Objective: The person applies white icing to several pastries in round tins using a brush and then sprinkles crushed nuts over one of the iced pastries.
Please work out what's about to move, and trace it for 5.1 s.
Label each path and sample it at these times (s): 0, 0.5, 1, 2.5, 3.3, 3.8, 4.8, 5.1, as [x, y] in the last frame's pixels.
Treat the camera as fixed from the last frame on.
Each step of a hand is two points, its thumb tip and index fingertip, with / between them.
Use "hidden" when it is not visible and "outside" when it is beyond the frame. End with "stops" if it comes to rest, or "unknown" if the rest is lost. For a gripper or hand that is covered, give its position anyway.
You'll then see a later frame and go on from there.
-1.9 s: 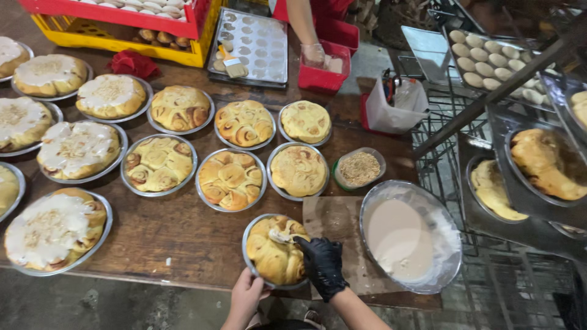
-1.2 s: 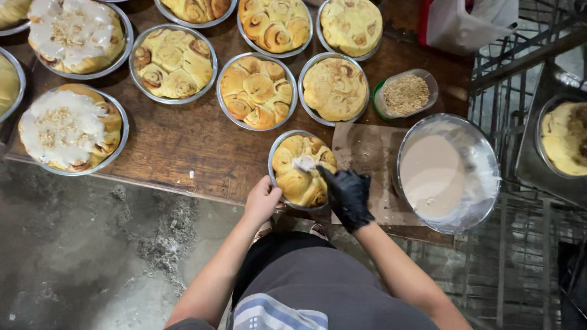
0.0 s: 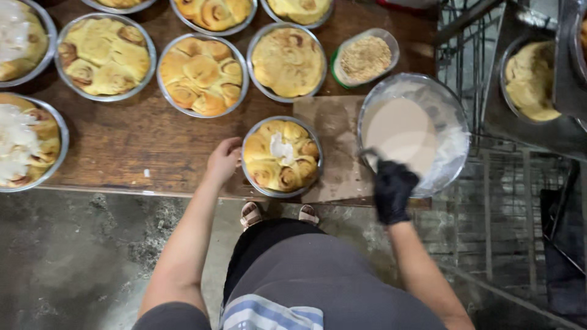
round metal tin of cinnamon rolls: [282, 157] [277, 155] [276, 154] [255, 147] [275, 147] [272, 152] [278, 148] [278, 148]
metal icing spoon: [374, 156] [372, 159] [298, 151] [369, 159] [301, 142] [301, 149] [411, 167] [397, 172]
left hand: [239, 148]/[240, 139] [270, 195]/[267, 188] [258, 182]/[258, 180] [256, 188]/[255, 184] [273, 174]/[269, 163] [264, 175]/[263, 167] [265, 190]/[259, 181] [253, 207]/[250, 197]
right hand: [379, 171]/[376, 165] [389, 173]/[379, 164] [320, 157]/[302, 152] [387, 166]/[383, 159] [321, 150]/[309, 144] [322, 157]/[309, 153] [423, 168]/[416, 165] [412, 173]/[405, 168]

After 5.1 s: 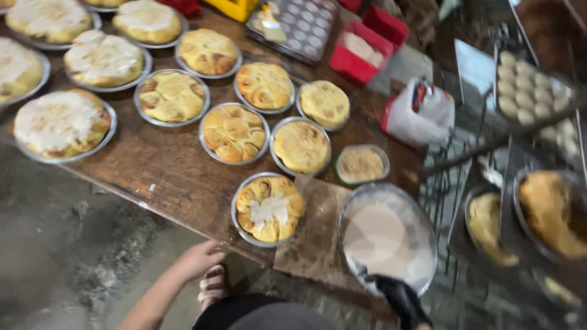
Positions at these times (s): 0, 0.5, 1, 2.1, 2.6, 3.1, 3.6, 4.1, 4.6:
round metal tin of cinnamon rolls: [269, 209] [269, 209] [269, 209] [247, 193] [248, 198] [246, 207] [250, 212] [256, 203] [257, 210]
metal icing spoon: [366, 277] [295, 194] [298, 177] [267, 201] [265, 211] [274, 220] [320, 239] [322, 238] [278, 202]
left hand: [221, 258]/[222, 249] [222, 214]/[220, 208] [221, 230]/[219, 229] [238, 217]/[236, 212] [236, 220]/[234, 215] [220, 212]/[222, 209] [218, 210]/[218, 209] [236, 232]/[235, 228] [241, 231]/[241, 223]
right hand: [379, 283]/[374, 276] [301, 211]/[296, 205] [303, 197]/[296, 188] [287, 216]/[275, 200] [289, 219]/[275, 211] [288, 233]/[273, 222] [324, 252]/[323, 252] [337, 254]/[332, 243] [293, 213]/[286, 208]

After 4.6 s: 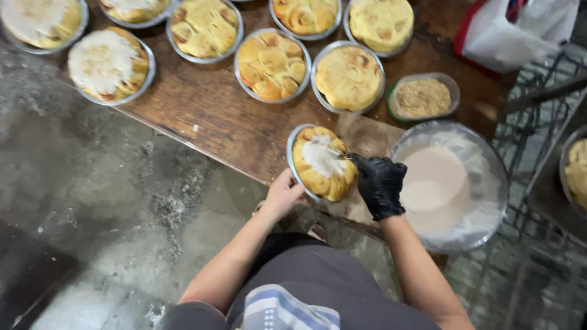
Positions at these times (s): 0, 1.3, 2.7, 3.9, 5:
metal icing spoon: [344, 156] [391, 188] [356, 171] [346, 167] [416, 196]
left hand: [304, 184]/[304, 176] [298, 183]/[300, 181] [306, 179]/[306, 177] [305, 182]/[304, 171] [286, 177]/[287, 172]
right hand: [362, 168]/[353, 162] [408, 204]/[402, 193] [371, 187]/[362, 173] [363, 186]/[353, 170] [428, 210]/[422, 206]

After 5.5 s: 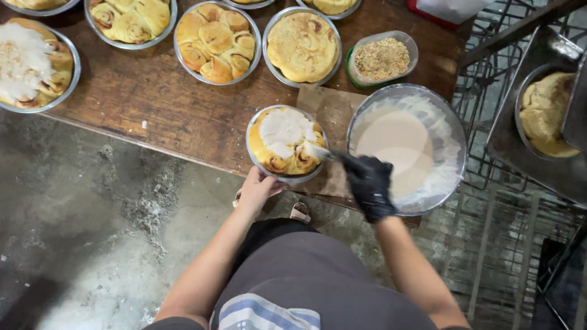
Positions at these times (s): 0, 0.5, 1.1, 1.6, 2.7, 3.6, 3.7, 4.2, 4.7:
metal icing spoon: [325, 154] [298, 149] [305, 159] [380, 183] [298, 152] [302, 148] [303, 156] [366, 182] [292, 141]
left hand: [274, 175]/[273, 169] [282, 170]/[282, 159] [277, 170]/[276, 159] [252, 169]/[250, 160] [271, 174]/[269, 168] [276, 168]/[275, 161] [273, 165]/[274, 158] [251, 169]/[248, 156] [263, 171]/[263, 165]
right hand: [347, 168]/[339, 158] [317, 164]/[305, 147] [327, 179]/[313, 160] [396, 189]/[387, 186] [316, 161]/[305, 155] [323, 164]/[305, 148] [325, 180]/[307, 158] [381, 192]/[375, 187] [312, 149]/[299, 136]

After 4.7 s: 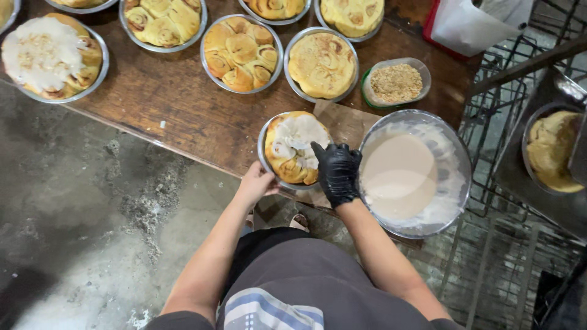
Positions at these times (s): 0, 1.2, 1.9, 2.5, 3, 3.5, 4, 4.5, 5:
round metal tin of cinnamon rolls: [294, 149] [306, 151] [305, 156] [304, 156] [292, 151] [292, 150] [297, 151] stops
metal icing spoon: [306, 148] [382, 192] [317, 168] [320, 171] [395, 177] [365, 184] [320, 149] [322, 168] [327, 169]
left hand: [273, 175]/[273, 169] [273, 173]/[271, 164] [297, 177]/[295, 174] [294, 179]/[293, 173] [257, 174]/[253, 165] [275, 181]/[277, 175] [284, 180]/[284, 172] [292, 178]/[290, 174] [287, 174]/[287, 169]
right hand: [325, 158]/[313, 144] [398, 199]/[389, 194] [338, 186]/[324, 167] [345, 186]/[326, 171] [411, 191]/[404, 185] [378, 201]/[372, 190] [340, 157]/[328, 151] [341, 180]/[330, 170] [342, 181]/[328, 165]

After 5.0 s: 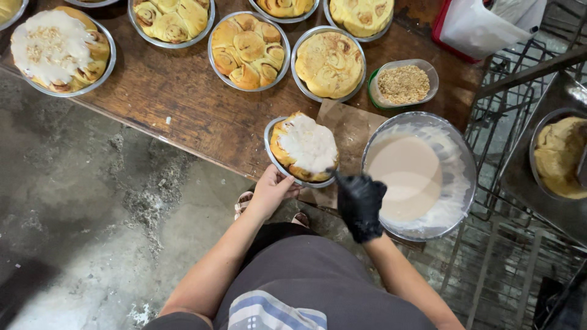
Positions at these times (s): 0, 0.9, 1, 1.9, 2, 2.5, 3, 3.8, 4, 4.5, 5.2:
round metal tin of cinnamon rolls: [302, 149] [297, 155] [297, 155] [293, 159] [292, 154] [303, 130] [321, 111] [311, 110] [304, 110] [303, 114] [296, 107]
metal icing spoon: [331, 171] [302, 170] [303, 170] [447, 198] stops
left hand: [291, 176]/[291, 170] [276, 176]/[275, 174] [276, 176]/[276, 173] [268, 174]/[270, 165] [267, 171]/[267, 164] [277, 160]/[276, 146] [291, 142]/[290, 127] [287, 143]/[285, 134] [281, 145]/[279, 135] [277, 151]/[275, 141] [274, 144]/[272, 133]
right hand: [346, 183]/[333, 168] [333, 191]/[313, 172] [334, 192]/[317, 172] [440, 133]/[438, 133] [429, 109]/[426, 104] [397, 106]/[398, 96] [431, 69]/[425, 62] [314, 99]/[302, 94] [325, 106]/[312, 100] [326, 75]/[312, 71] [300, 90]/[281, 75]

